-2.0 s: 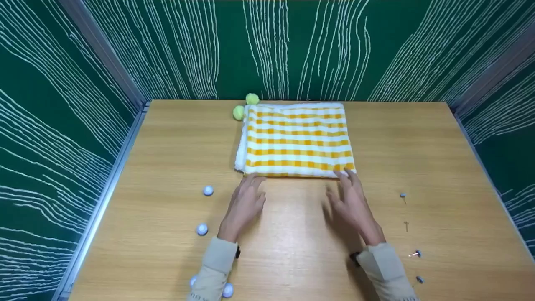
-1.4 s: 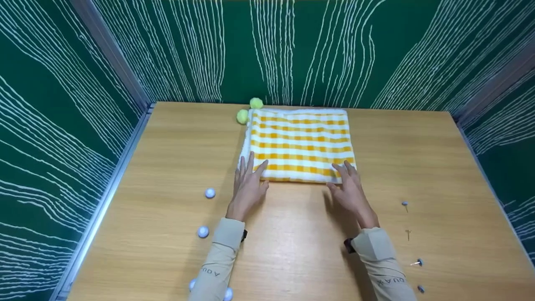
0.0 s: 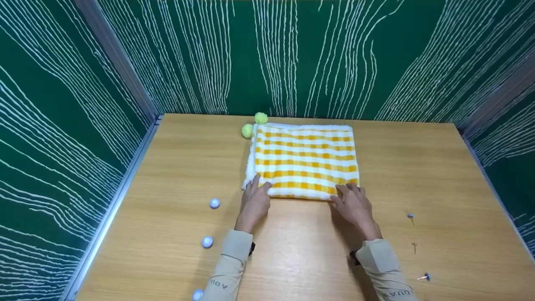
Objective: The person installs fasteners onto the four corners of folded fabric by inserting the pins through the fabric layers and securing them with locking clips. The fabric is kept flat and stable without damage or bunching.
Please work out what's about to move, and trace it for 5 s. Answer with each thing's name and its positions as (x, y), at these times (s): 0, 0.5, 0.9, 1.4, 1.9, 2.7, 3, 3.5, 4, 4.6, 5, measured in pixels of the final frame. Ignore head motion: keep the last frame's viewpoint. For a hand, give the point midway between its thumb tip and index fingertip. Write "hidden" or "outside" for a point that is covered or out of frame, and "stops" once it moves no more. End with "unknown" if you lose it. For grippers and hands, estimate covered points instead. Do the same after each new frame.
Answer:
yellow checkered fabric with pom-poms: (303, 161) (305, 169) (306, 177) (307, 187) (309, 197) (311, 200) (311, 199) (309, 195) stops
left hand: (278, 188) (280, 199) (281, 207) (281, 220) (284, 232) (277, 219) (279, 212) (290, 225) (280, 212) (282, 216) (291, 224)
right hand: (345, 189) (346, 197) (349, 205) (352, 217) (357, 227) (346, 225) (332, 225) (344, 214) (305, 232) (302, 242) (320, 241)

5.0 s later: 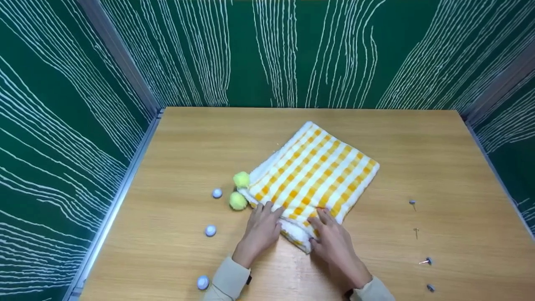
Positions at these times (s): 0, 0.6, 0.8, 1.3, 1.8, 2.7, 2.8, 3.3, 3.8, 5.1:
yellow checkered fabric with pom-poms: (310, 181) (311, 183) (311, 182) (311, 182) (307, 184) (307, 185) (307, 185) (306, 186) (304, 190) (306, 196)
left hand: (293, 212) (300, 217) (282, 201) (278, 204) (284, 227) (286, 194) (286, 191) (287, 202) (294, 225) (313, 244)
right hand: (321, 228) (352, 221) (335, 219) (318, 225) (332, 221) (295, 229) (286, 232) (300, 241) (333, 248) (362, 237)

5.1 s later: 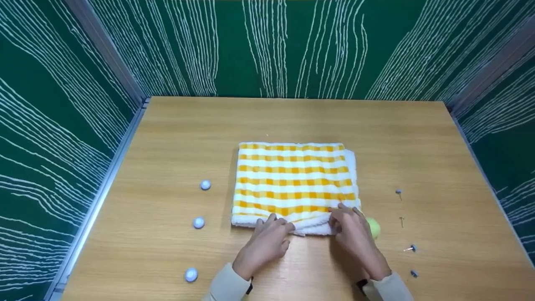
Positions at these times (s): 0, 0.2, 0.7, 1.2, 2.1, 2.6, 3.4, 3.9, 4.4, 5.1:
metal pin with blue head: (414, 273) (414, 273) hidden hidden (403, 283) (406, 288) (399, 280) (395, 272) (387, 264) (359, 216)
left hand: (302, 233) (305, 232) (329, 232) (350, 237) (356, 236) (359, 229) (352, 204) (340, 198) (336, 190) (339, 187)
right hand: (350, 226) (354, 227) (382, 239) (410, 258) (417, 283) (415, 287) (409, 283) (407, 271) (399, 264) (369, 217)

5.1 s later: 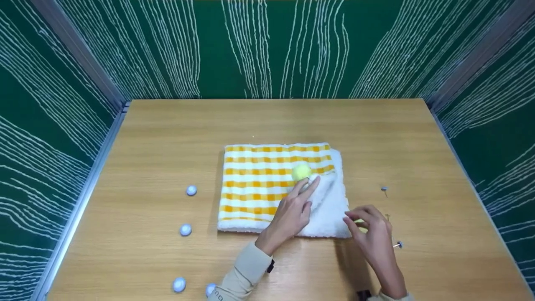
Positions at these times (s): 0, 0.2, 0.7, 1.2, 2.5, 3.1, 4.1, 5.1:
metal pin with blue head: (345, 215) (339, 208) (329, 204) (326, 202) hidden hidden hidden hidden
left hand: (325, 187) (329, 189) (334, 194) (337, 197) (335, 200) (339, 207) (330, 212) (274, 226)
right hand: (356, 215) (350, 207) (341, 203) (336, 199) (335, 197) (346, 200) (346, 196) (353, 196)

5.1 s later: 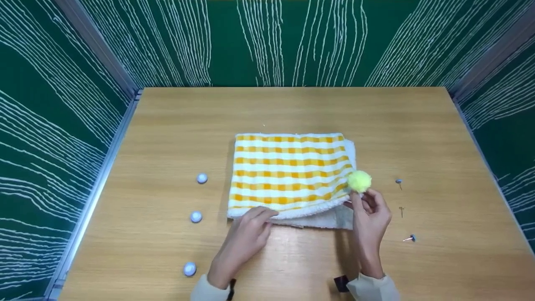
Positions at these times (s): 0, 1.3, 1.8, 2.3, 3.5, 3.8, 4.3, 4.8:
pale blue dome locking clip: hidden (222, 277) (226, 265) (232, 246) (252, 211) (264, 205) (276, 196) (295, 191)
left hand: (284, 216) (236, 274) (241, 266) (248, 245) (268, 210) (279, 205) (291, 197) (312, 193)

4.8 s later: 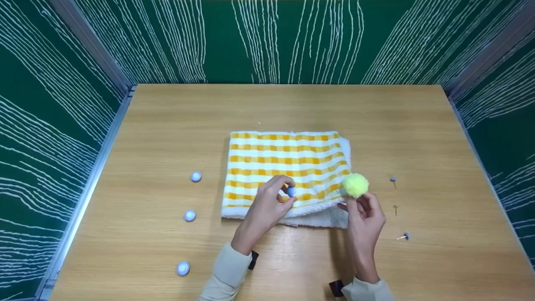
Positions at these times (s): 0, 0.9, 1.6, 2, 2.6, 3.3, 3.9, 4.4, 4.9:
pale blue dome locking clip: (290, 191) (320, 189) (327, 191) (328, 192) (330, 192) (288, 161) (258, 149) hidden hidden
left hand: (307, 192) (337, 190) (344, 193) (346, 194) (350, 196) (309, 156) (274, 141) (269, 150) (303, 165)
right hand: (362, 189) (359, 190) (358, 190) (358, 190) (355, 191) (349, 191) (353, 196) (357, 198) (367, 197)

